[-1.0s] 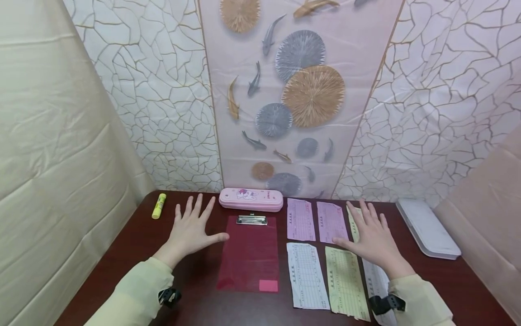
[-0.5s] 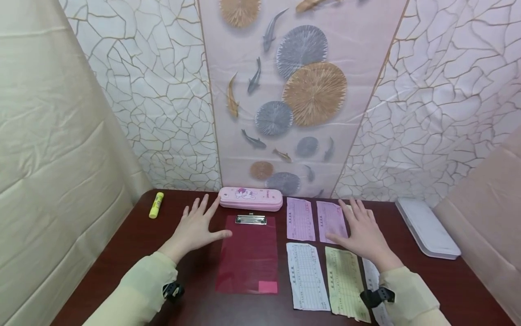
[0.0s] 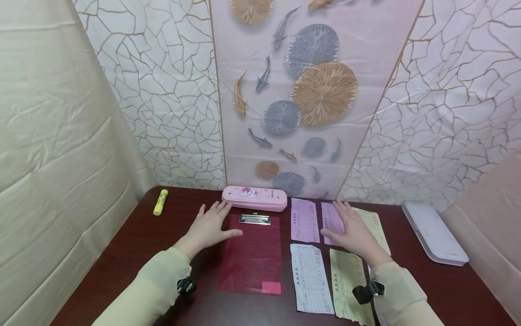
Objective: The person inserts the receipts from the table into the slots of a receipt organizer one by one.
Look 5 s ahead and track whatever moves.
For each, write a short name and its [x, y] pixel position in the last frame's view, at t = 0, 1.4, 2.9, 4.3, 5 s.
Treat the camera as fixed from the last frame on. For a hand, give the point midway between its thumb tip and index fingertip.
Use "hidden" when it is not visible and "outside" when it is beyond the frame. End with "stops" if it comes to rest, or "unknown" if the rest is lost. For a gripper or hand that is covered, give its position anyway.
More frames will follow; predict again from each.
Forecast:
left hand: [242, 216] [264, 220] stops
right hand: [332, 215] [309, 208] [306, 203] [311, 206] [325, 205]

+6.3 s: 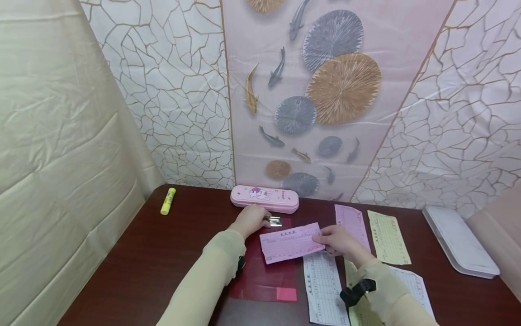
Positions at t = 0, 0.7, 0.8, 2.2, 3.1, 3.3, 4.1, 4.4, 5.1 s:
pink receipt: [292, 243] [274, 246] [272, 246] [268, 239] [269, 234] stops
right hand: [317, 239] [300, 241] [299, 240] [286, 236] [289, 231] [289, 229] [289, 229] [289, 229] [297, 224]

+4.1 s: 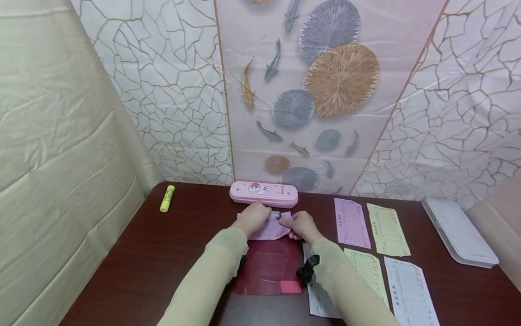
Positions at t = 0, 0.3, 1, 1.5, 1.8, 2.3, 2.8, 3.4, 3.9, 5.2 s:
pink receipt: [352, 224] [352, 224] [352, 224] [352, 224] [352, 224] [352, 224] [352, 224] [347, 221] [344, 222] [340, 224]
right hand: [288, 225] [289, 225] [296, 219] [310, 214] [324, 210] [340, 205] [352, 201] [350, 202] [349, 204] [357, 207]

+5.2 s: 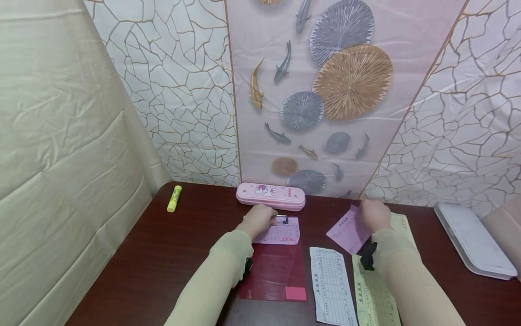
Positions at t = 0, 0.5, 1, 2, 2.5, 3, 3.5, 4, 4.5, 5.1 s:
pink receipt: [350, 230] [342, 223] [341, 225] [303, 239] [291, 241] [279, 243] [275, 239] stops
right hand: [366, 211] [364, 212] [364, 215] [328, 232] [317, 235] [304, 238] [297, 235] stops

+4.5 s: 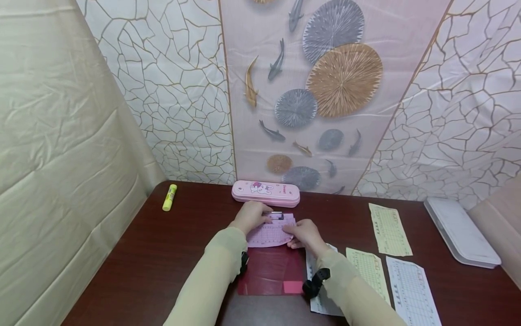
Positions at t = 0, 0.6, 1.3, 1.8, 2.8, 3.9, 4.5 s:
right hand: [291, 230] [290, 231] [290, 229] [289, 228] [291, 229] [320, 220] [352, 214]

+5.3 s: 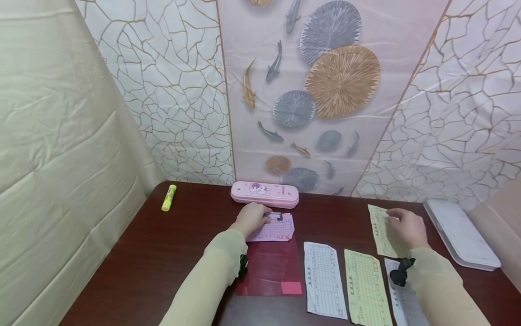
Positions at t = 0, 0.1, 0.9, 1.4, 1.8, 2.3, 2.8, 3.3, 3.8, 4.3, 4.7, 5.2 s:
yellow receipt: [387, 232] [387, 232] [381, 230] [374, 228] [373, 227] [370, 227] [365, 227] [360, 220] [358, 219] [347, 218] [329, 225] [311, 234]
right hand: [390, 214] [392, 214] [389, 212] [390, 216] [394, 217] [395, 216] [392, 216] [389, 215] [386, 218] [374, 217] [356, 223] [337, 232]

